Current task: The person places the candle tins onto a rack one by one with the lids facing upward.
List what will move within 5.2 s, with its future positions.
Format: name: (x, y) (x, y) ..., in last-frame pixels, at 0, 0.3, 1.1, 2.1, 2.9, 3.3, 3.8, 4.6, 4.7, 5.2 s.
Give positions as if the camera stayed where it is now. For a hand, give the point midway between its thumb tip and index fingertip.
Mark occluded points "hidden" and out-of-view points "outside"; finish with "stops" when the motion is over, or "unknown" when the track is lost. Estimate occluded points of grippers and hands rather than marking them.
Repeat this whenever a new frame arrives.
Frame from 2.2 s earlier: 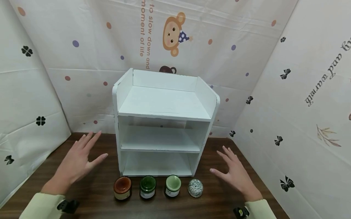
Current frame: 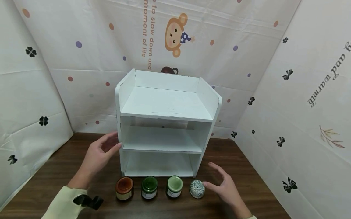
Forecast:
right hand: (208, 174) (207, 175) (202, 180) (197, 187) (196, 189) stops

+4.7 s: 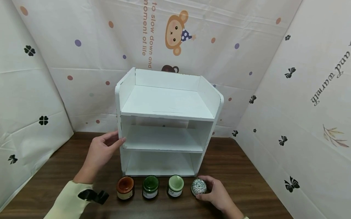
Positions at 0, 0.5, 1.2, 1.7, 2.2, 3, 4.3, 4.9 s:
green leaf-patterned candle tin: (199, 187) (198, 188) (199, 186) (200, 184) (200, 183) (198, 182) (196, 179) (196, 179)
right hand: (199, 190) (197, 190) (198, 189) (199, 186) (199, 185) (198, 184) (197, 181) (195, 181)

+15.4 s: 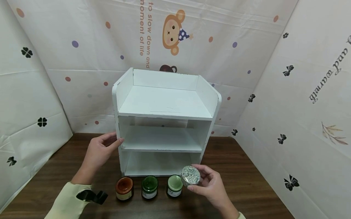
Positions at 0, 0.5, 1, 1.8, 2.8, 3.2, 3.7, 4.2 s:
green leaf-patterned candle tin: (190, 176) (189, 174) (187, 172) (183, 170) (180, 167) (177, 166) (175, 164) (172, 163)
right hand: (192, 178) (190, 176) (188, 174) (184, 171) (180, 168) (178, 167) (175, 164) (173, 163)

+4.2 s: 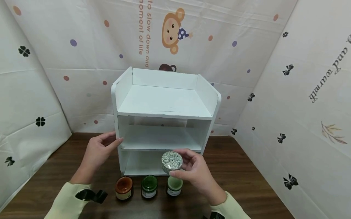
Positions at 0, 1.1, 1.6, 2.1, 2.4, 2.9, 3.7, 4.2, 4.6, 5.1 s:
green leaf-patterned candle tin: (172, 162) (167, 157) (164, 154) (161, 151) (160, 149) (156, 147) (150, 140) (148, 136) (145, 132) (143, 128)
right hand: (172, 162) (167, 158) (164, 155) (161, 153) (159, 151) (155, 148) (150, 140) (147, 137) (145, 133) (143, 129)

